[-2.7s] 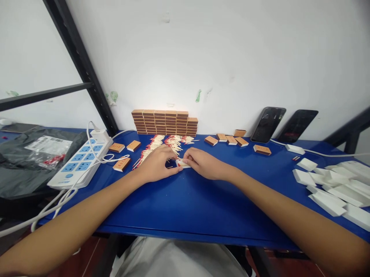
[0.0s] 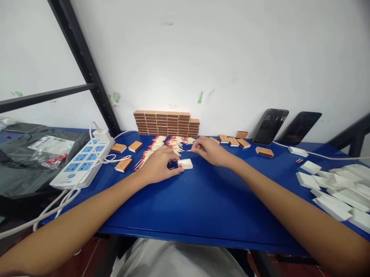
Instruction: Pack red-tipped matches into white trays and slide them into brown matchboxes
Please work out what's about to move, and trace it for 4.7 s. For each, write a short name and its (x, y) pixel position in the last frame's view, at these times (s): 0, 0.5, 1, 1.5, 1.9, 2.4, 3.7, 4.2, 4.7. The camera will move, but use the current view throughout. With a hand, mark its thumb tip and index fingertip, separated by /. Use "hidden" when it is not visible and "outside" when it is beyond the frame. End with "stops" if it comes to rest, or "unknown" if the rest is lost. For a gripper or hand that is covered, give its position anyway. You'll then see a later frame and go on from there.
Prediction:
right hand: (192, 150)/(194, 152) (193, 148)/(192, 149) (194, 146)/(195, 148) (194, 144)/(192, 144) (195, 146)/(195, 147) (194, 147)/(195, 148) (193, 146)/(194, 145) (194, 144)/(195, 145) (194, 147)/(196, 149)

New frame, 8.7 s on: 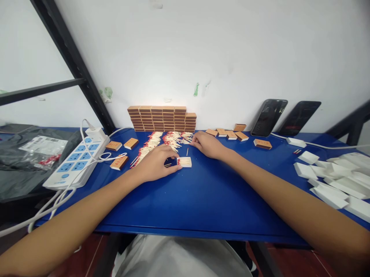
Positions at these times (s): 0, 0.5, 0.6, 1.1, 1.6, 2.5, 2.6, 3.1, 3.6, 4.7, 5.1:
right hand: (191, 143)/(193, 144) (192, 142)/(194, 143) (192, 142)/(193, 143) (193, 140)/(195, 142) (194, 138)/(193, 141) (189, 139)/(192, 141) (188, 143)/(192, 144) (188, 146)/(192, 148) (184, 153)/(186, 156) (183, 155)/(184, 157) (188, 146)/(189, 145)

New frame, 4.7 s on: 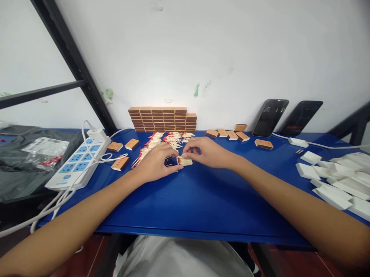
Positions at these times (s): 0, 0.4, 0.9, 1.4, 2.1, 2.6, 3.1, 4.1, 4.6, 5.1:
right hand: (183, 156)/(185, 158) (189, 147)/(189, 146) (193, 149)/(191, 151) (193, 151)/(194, 153) (197, 144)/(196, 146) stops

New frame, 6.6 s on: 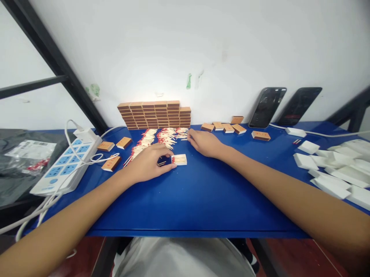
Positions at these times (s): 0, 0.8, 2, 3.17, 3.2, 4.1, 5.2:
right hand: (189, 138)/(189, 139) (190, 138)/(189, 140) (192, 137)/(191, 140) (191, 138)/(191, 140) (192, 138)/(191, 140) (186, 138)/(188, 138) (181, 157)/(182, 158)

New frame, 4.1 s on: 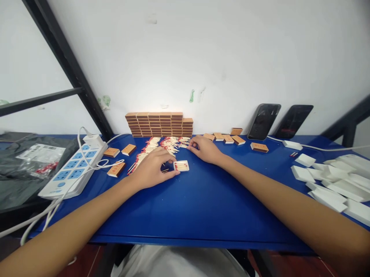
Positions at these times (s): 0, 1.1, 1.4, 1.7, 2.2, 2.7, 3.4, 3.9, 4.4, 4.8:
red-tipped match: hidden hidden hidden hidden (195, 157) (195, 157) hidden hidden (184, 152) (187, 154)
right hand: (189, 147)/(190, 147) (184, 165)/(185, 166) (185, 166)/(185, 167) (187, 161)/(189, 162) (195, 152)/(190, 154) (198, 153)/(191, 157) (191, 157)/(193, 159) (186, 143)/(189, 146) (187, 153)/(189, 156) (188, 154)/(192, 155)

